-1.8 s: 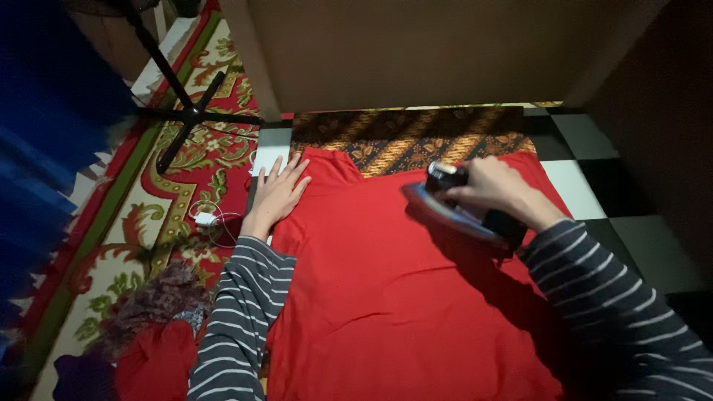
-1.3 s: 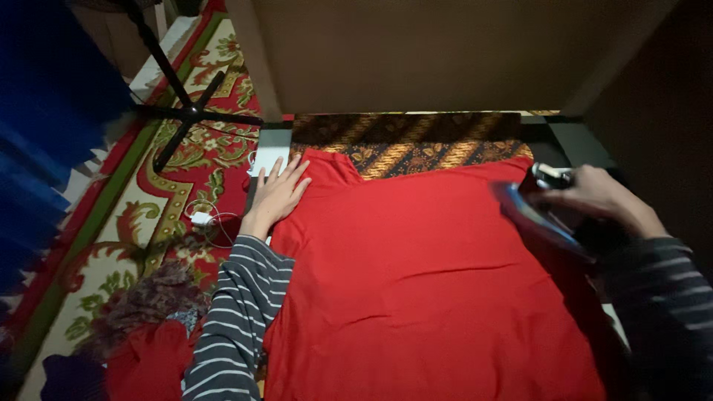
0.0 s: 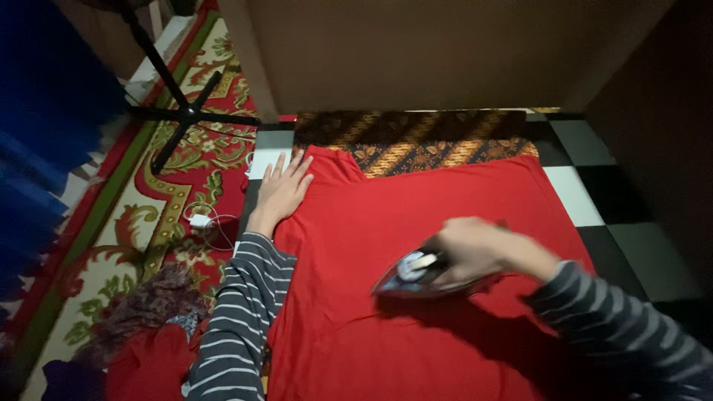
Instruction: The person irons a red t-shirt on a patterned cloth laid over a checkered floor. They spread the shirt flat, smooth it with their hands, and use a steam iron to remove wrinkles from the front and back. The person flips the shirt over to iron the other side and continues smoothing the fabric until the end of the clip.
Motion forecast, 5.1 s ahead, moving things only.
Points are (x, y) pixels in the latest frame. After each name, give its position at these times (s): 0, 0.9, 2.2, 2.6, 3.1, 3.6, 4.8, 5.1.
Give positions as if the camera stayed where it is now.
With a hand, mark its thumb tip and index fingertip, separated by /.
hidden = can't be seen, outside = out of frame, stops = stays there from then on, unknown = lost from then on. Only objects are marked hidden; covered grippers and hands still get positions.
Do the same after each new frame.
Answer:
black and blue steam iron: (432, 276) (493, 270) (494, 234) (532, 186) (464, 264) (346, 218) (361, 304) (428, 299)
left hand: (309, 179)/(308, 158) (309, 176)/(307, 154) (421, 272)/(399, 221) (420, 272)/(397, 219) (351, 270)/(315, 224) (328, 264)/(287, 222) (286, 255)/(272, 218) (287, 255)/(272, 218)
right hand: (433, 289)/(428, 262) (487, 279)/(488, 260) (481, 220)/(502, 208) (516, 166)/(539, 169) (453, 260)/(453, 238) (322, 206)/(339, 180) (366, 310)/(350, 279) (421, 305)/(416, 274)

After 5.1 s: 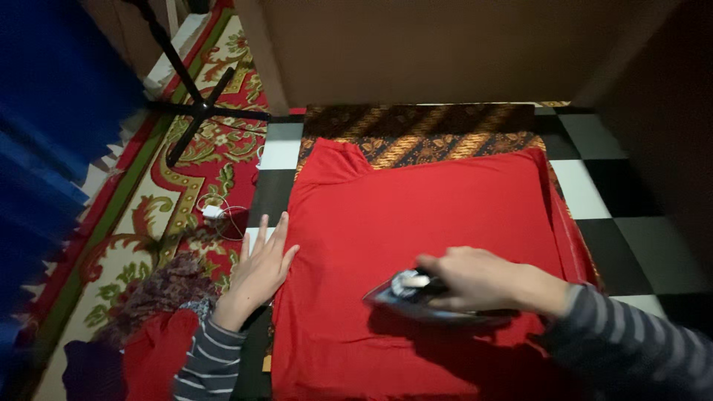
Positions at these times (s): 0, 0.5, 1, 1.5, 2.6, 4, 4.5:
black and blue steam iron: (437, 299) (504, 242) (543, 199) (519, 180) (447, 231) (342, 227) (424, 269)
left hand: (296, 251)/(282, 214) (396, 264)/(380, 218) (398, 268)/(382, 222) (400, 269)/(383, 222) (373, 269)/(325, 226) (371, 283)/(305, 246) (369, 277)/(305, 230)
right hand: (430, 304)/(425, 273) (490, 222)/(507, 208) (528, 171)/(540, 179) (505, 156)/(522, 165) (424, 219)/(437, 208) (316, 220)/(333, 202) (405, 262)/(413, 240)

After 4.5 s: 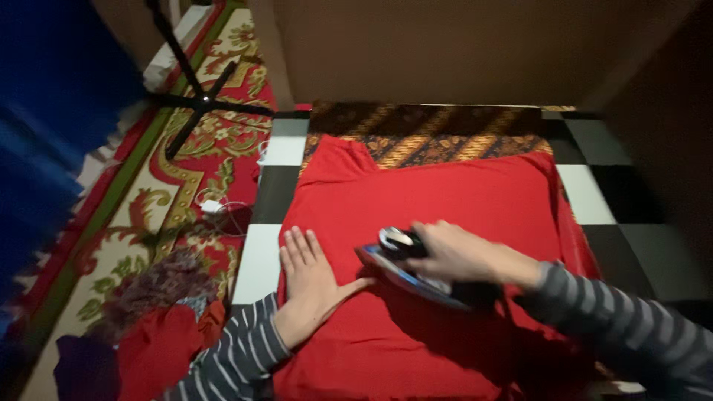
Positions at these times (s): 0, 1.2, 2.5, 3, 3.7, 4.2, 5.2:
black and blue steam iron: (426, 271) (513, 238) (431, 320) (383, 307) (366, 306) (380, 309) (471, 292)
left hand: (370, 278)/(305, 229) (402, 260)/(387, 218) (312, 329)/(294, 290) (283, 337)/(256, 307) (274, 360)/(250, 332) (313, 313)/(295, 284) (336, 318)/(300, 281)
right hand: (407, 263)/(414, 242) (515, 244)/(498, 224) (437, 338)/(412, 306) (380, 319)/(380, 285) (360, 323)/(362, 287) (370, 316)/(372, 282) (469, 301)/(448, 278)

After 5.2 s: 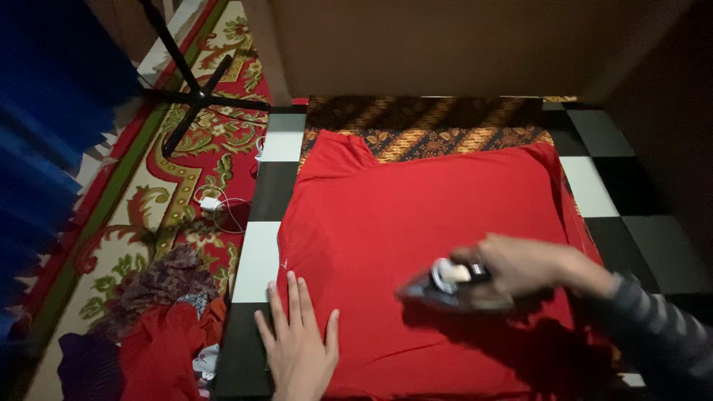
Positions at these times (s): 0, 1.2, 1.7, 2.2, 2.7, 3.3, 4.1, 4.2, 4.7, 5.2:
black and blue steam iron: (470, 286) (434, 268) (320, 224) (388, 267) (330, 248) (301, 282) (330, 308) (349, 306) (320, 237) (404, 280)
left hand: (335, 314)/(298, 277) (352, 301)/(301, 271) (355, 303)/(302, 275) (335, 316)/(293, 283) (309, 323)/(263, 293) (276, 341)/(243, 310) (280, 334)/(239, 306) (280, 334)/(241, 306) (309, 317)/(273, 288) (313, 324)/(275, 291)
right hand: (469, 295)/(448, 272) (422, 273)/(424, 245) (293, 218)/(312, 201) (362, 264)/(376, 235) (294, 245)/(322, 209) (262, 288)/(280, 249) (300, 319)/(316, 277) (318, 314)/(332, 272) (289, 226)/(307, 196) (374, 276)/(385, 242)

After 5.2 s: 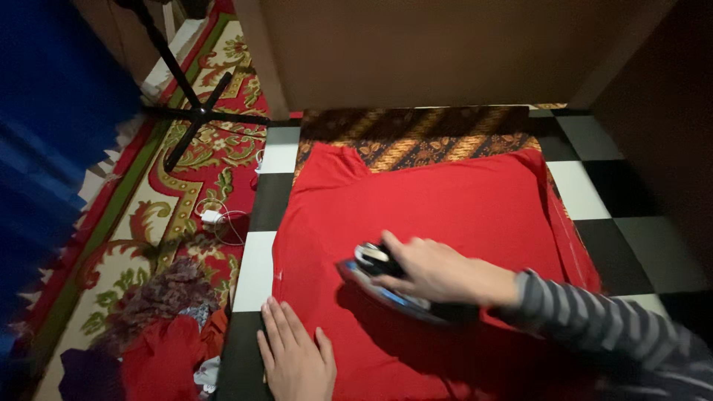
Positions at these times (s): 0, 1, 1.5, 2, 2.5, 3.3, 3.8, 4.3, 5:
black and blue steam iron: (405, 285) (535, 191) (473, 273) (382, 333) (493, 310) (496, 211) (402, 226) (390, 219) (352, 185)
left hand: (318, 331)/(281, 298) (377, 304)/(341, 267) (329, 331)/(305, 292) (307, 332)/(295, 299) (400, 312)/(368, 268) (425, 320)/(389, 276) (427, 329)/(391, 282) (323, 219)/(311, 201) (292, 196)/(271, 177)
right hand: (376, 281)/(386, 248) (524, 160)/(560, 148) (462, 278)/(447, 244) (383, 359)/(370, 316) (491, 309)/(484, 280) (481, 209)/(475, 181) (379, 223)/(391, 197) (363, 212)/(383, 186) (323, 160)/(343, 140)

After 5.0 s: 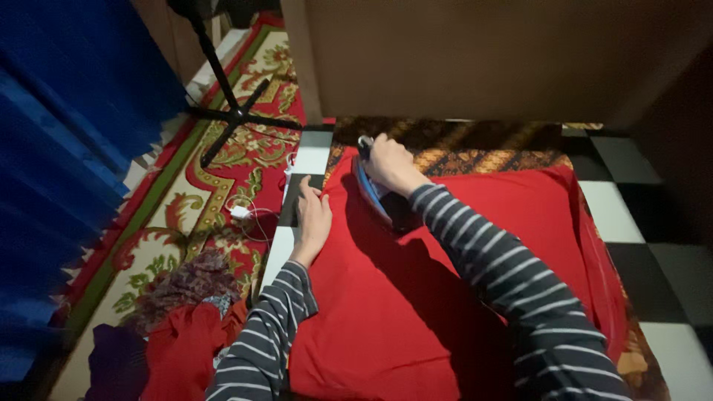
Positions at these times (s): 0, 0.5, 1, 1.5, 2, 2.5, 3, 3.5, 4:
black and blue steam iron: (384, 190) (378, 186) (365, 175) (361, 175) (385, 185) (374, 174) (376, 191) (408, 177) (415, 271)
left hand: (326, 197)/(308, 177) (348, 204)/(326, 172) (350, 205)/(322, 175) (343, 203)/(319, 176) (345, 203)/(319, 177) (341, 206)/(316, 177) (341, 206)/(317, 175) (344, 202)/(318, 175) (367, 211)/(361, 182)
right hand: (359, 164)/(378, 146) (359, 168)/(373, 147) (346, 153)/(364, 137) (348, 152)/(363, 133) (367, 168)/(381, 146) (352, 146)/(374, 131) (352, 181)/(365, 155) (389, 156)/(408, 138) (412, 278)/(395, 244)

